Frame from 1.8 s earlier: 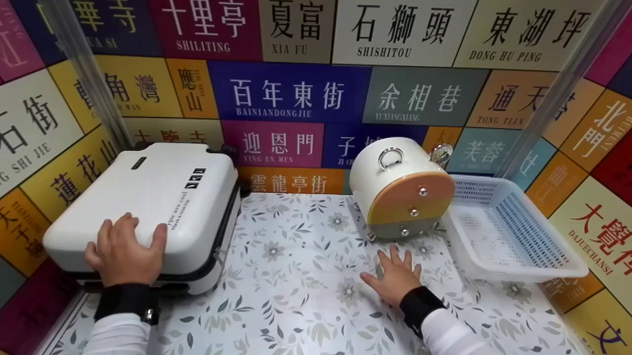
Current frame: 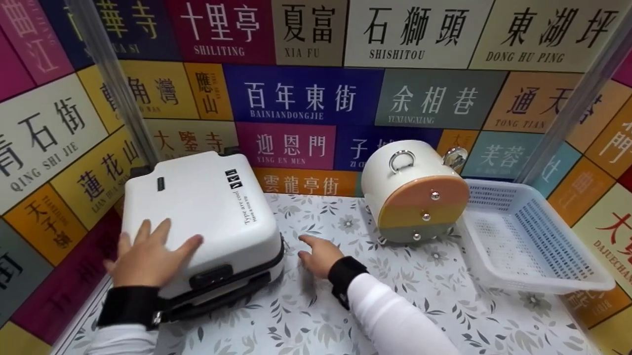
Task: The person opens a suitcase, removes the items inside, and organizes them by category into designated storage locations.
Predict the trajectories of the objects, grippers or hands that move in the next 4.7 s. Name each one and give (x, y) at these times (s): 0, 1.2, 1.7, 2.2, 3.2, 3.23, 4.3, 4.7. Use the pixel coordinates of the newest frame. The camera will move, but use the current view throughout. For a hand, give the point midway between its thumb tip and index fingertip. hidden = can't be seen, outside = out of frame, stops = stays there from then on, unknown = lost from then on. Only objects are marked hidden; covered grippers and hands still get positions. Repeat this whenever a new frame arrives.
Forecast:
small white wheeled suitcase: hidden (213, 226) (216, 226) (217, 226) (227, 223) (229, 223) (246, 224) (251, 225)
right hand: (305, 240) (314, 239) (319, 244) (319, 252) (318, 260) (320, 259) (329, 253) (336, 253)

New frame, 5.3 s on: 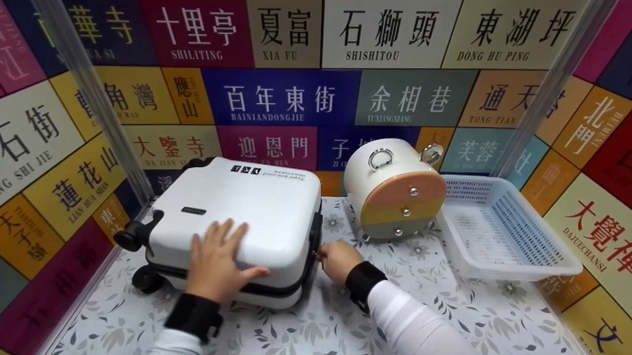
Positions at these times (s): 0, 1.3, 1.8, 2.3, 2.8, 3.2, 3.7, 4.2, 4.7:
left hand: (261, 241) (246, 238) (240, 235) (209, 231) (211, 233) (214, 235) (218, 237) stops
right hand: (324, 255) (335, 264) (332, 262) (330, 262) (333, 263) (336, 263) (340, 263) (342, 265) (345, 266)

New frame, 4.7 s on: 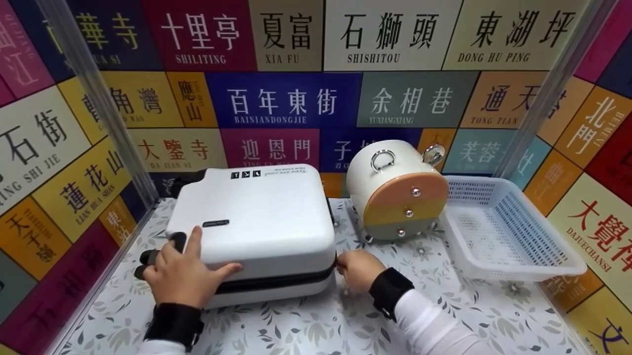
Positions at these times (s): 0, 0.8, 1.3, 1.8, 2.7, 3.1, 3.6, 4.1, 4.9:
small white wheeled suitcase: (252, 228) (252, 229) (254, 229) (255, 229) (256, 230) (258, 230) (259, 231) (263, 232) (268, 235)
left hand: (226, 239) (228, 240) (230, 241) (232, 242) (235, 243) (236, 245) (238, 247) (245, 258) (257, 260)
right hand: (348, 267) (350, 269) (349, 269) (349, 271) (348, 278) (347, 279) (341, 281) (332, 281) (345, 269)

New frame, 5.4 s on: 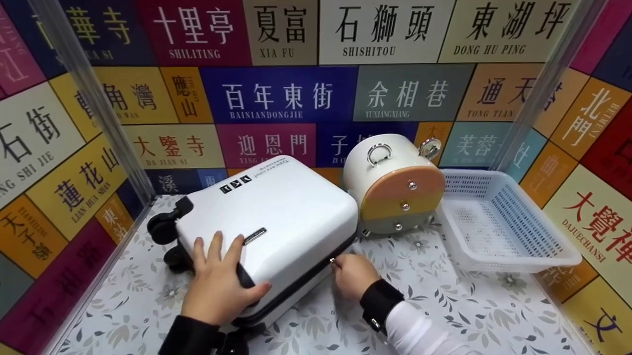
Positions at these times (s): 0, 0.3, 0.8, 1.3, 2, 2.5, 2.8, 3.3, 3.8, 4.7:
left hand: (263, 252) (273, 250) (277, 252) (284, 251) (249, 241) stops

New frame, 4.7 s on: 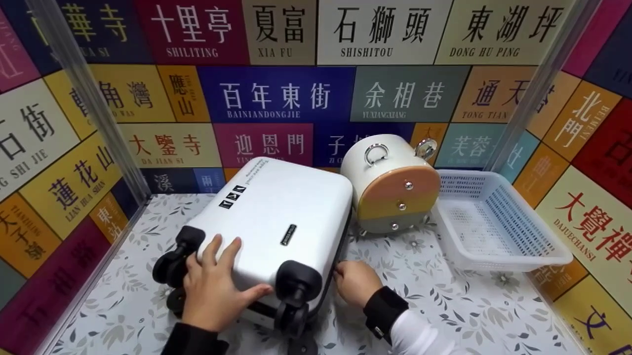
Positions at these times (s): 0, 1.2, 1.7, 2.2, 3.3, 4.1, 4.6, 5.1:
small white wheeled suitcase: (272, 233) (276, 231) (278, 232) (280, 232) (288, 231) stops
left hand: (262, 255) (248, 248) (264, 248) (255, 246) (264, 251) (261, 250) (265, 254) (268, 257)
right hand: (343, 273) (347, 272) (355, 273) (358, 273) (372, 278) (377, 284) (376, 283) (369, 280)

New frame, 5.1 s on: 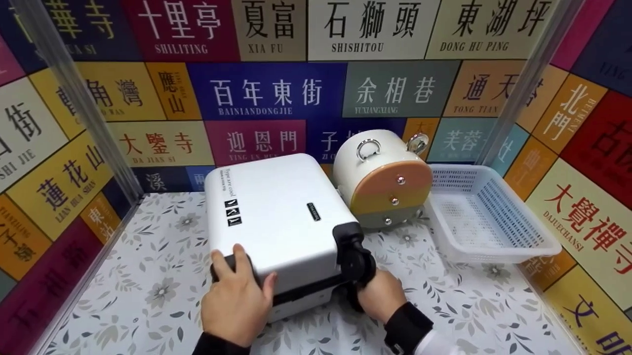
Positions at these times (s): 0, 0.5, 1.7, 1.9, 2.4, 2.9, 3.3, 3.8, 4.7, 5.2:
small white wheeled suitcase: (279, 227) (275, 228) (271, 228) (269, 229) (259, 229) (260, 229) (259, 231) (259, 230) (254, 237) (252, 238)
left hand: (261, 254) (275, 267) (264, 263) (264, 264) (264, 270) (269, 272) (275, 269) (267, 265) (269, 261) (273, 265)
right hand: (362, 274) (365, 269) (355, 269) (353, 271) (349, 258) (351, 254) (343, 263) (344, 262) (345, 264) (347, 267)

